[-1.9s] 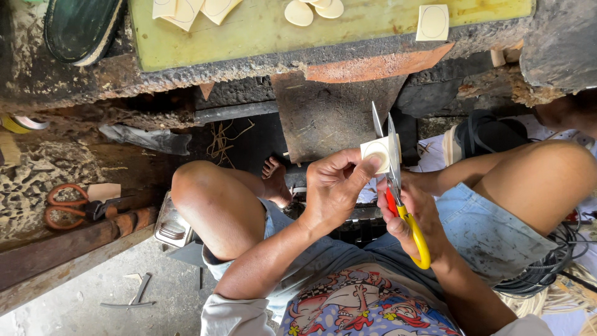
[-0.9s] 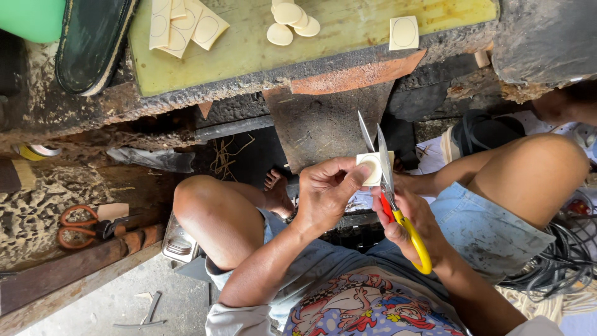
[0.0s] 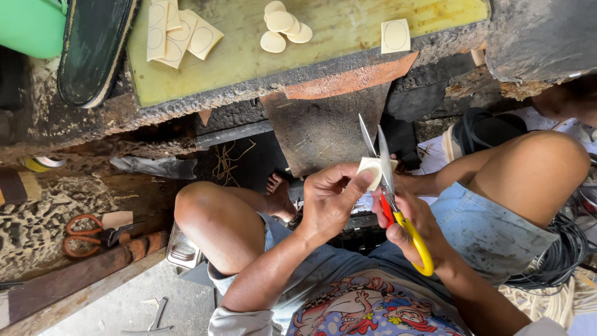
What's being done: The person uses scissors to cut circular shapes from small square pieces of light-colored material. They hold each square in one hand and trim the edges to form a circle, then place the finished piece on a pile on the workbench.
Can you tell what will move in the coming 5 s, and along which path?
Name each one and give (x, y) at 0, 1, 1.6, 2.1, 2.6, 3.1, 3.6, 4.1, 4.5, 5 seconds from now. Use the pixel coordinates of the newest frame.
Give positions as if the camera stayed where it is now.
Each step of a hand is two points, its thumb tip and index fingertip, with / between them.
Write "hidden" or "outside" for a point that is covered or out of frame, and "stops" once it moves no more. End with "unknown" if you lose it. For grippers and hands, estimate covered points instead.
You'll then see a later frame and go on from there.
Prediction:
scissors with red and yellow handles: (390, 200) (395, 200) (396, 204) (393, 202) (394, 205) stops
left hand: (387, 178)/(387, 176) (378, 177)/(381, 178) (372, 183)/(368, 188) (372, 174)/(379, 185) (380, 179)/(378, 189) (369, 184)/(365, 191) (373, 175)/(377, 182) (379, 179)/(379, 182) (377, 183)/(375, 184) (369, 179)/(374, 179)
right hand: (386, 228)/(377, 215) (390, 230)/(385, 211) (393, 238)/(382, 217) (387, 233)/(380, 214) (390, 237)/(378, 213) (390, 241)/(386, 226) (383, 235)/(383, 214) (387, 234)/(381, 217) (394, 235)/(385, 223) (390, 230)/(384, 217)

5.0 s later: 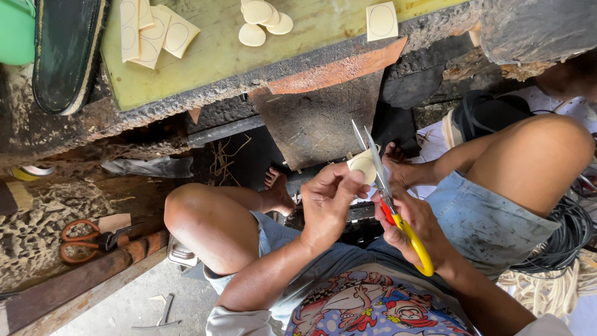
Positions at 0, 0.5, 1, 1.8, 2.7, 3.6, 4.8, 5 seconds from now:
cream piece with traced circle: (363, 168) (367, 174) (367, 177) (371, 177) (372, 174) (371, 173) (367, 175) (364, 175)
left hand: (359, 175)/(365, 174) (375, 179)/(375, 178) (371, 181)/(370, 178) (377, 181)/(377, 181) (373, 179)/(373, 187) (354, 177)/(365, 172) (374, 177)/(373, 190) (370, 178)/(368, 188)

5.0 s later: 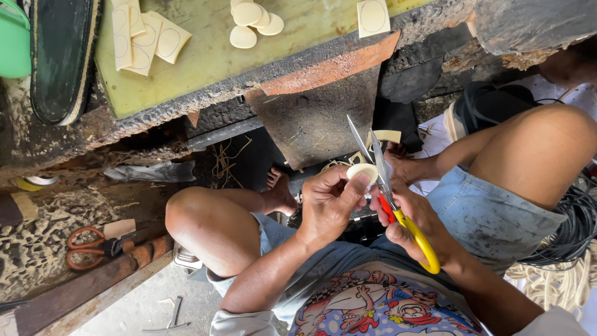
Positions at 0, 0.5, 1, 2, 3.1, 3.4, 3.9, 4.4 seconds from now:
scissors with red and yellow handles: (391, 199) (392, 204) (394, 200) (366, 191) (377, 188) (376, 173) (315, 138) (315, 134)
cream piece with traced circle: (362, 174) (360, 175) (357, 174) (244, 37) (239, 37) stops
cream piece with traced circle: (373, 17) (373, 17) (373, 17) (373, 17) (343, 64) (283, 82) (260, 103) (273, 100)
left hand: (368, 176)/(366, 186) (362, 179)/(359, 186) (358, 177)/(356, 183) (237, 34)/(226, 34) (344, 79)/(332, 79) (286, 94)/(280, 90) (255, 109)/(259, 99) (276, 106)/(287, 118)
right hand: (386, 233)/(380, 216) (379, 231)/(381, 218) (386, 231)/(380, 222) (370, 209)/(350, 202) (380, 200)/(361, 188) (380, 202)/(358, 166) (312, 176)/(304, 128) (309, 165)/(305, 137)

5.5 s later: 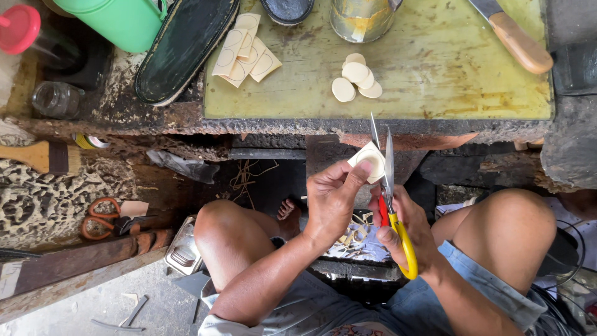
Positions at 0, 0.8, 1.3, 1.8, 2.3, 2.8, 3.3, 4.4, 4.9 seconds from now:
scissors with red and yellow handles: (390, 203) (393, 207) (396, 206) (399, 208) (399, 211) (404, 208) (408, 214) (407, 211) (412, 217)
cream piece with traced circle: (368, 163) (372, 169) (376, 171) (377, 174) (374, 176) (386, 178) (384, 182) stops
left hand: (367, 165)/(367, 182) (371, 170)/(374, 180) (377, 172)/(381, 187) (378, 175)/(380, 190) (377, 176)/(379, 183) (390, 184)/(393, 192) (391, 188)/(386, 194) (394, 191)/(389, 197) (386, 192)/(379, 203)
right hand: (384, 231)/(374, 204) (389, 234)/(375, 207) (393, 233)/(376, 207) (400, 236)/(380, 216) (402, 241)/(379, 215) (405, 238)/(383, 210) (408, 252)/(387, 226) (404, 242)/(390, 209) (415, 251)/(387, 213)

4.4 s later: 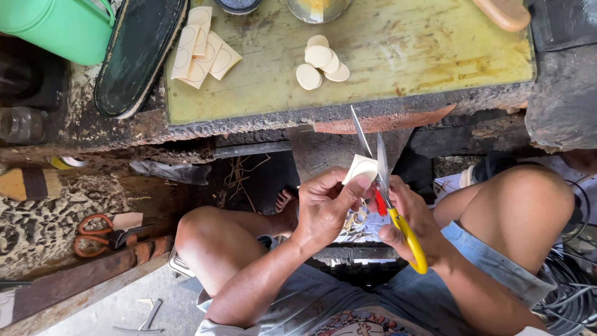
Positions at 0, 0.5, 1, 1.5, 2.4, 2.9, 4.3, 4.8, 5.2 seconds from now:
left hand: (369, 180)/(366, 186) (360, 182)/(355, 194) (357, 183)/(359, 174) (363, 178)/(362, 185) (357, 171)/(361, 185) (364, 176)/(361, 189) (357, 181)/(357, 183) (346, 173)/(353, 175) (366, 181)/(366, 181)
right hand: (383, 231)/(371, 196) (391, 241)/(366, 202) (381, 238)/(369, 207) (379, 243)/(366, 210) (373, 228)/(367, 203) (378, 237)/(369, 209) (379, 244)/(366, 215) (379, 240)/(367, 213) (372, 240)/(367, 202)

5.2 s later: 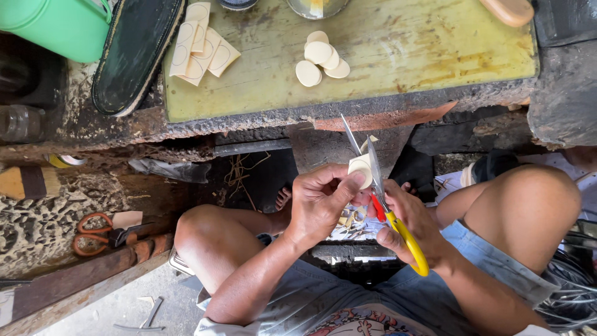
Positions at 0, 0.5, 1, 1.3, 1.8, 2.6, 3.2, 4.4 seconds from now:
left hand: (367, 178)/(367, 178) (361, 180)/(360, 180) (344, 169)/(351, 176) (363, 179)/(368, 185) (364, 183)/(365, 192) (372, 180)/(374, 189) (370, 185)/(367, 176) (356, 184)/(355, 192)
right hand: (373, 237)/(368, 199) (382, 246)/(367, 218) (386, 234)/(368, 203) (386, 233)/(370, 209) (396, 237)/(373, 217) (372, 233)/(367, 194) (382, 233)/(373, 210) (385, 254)/(375, 227)

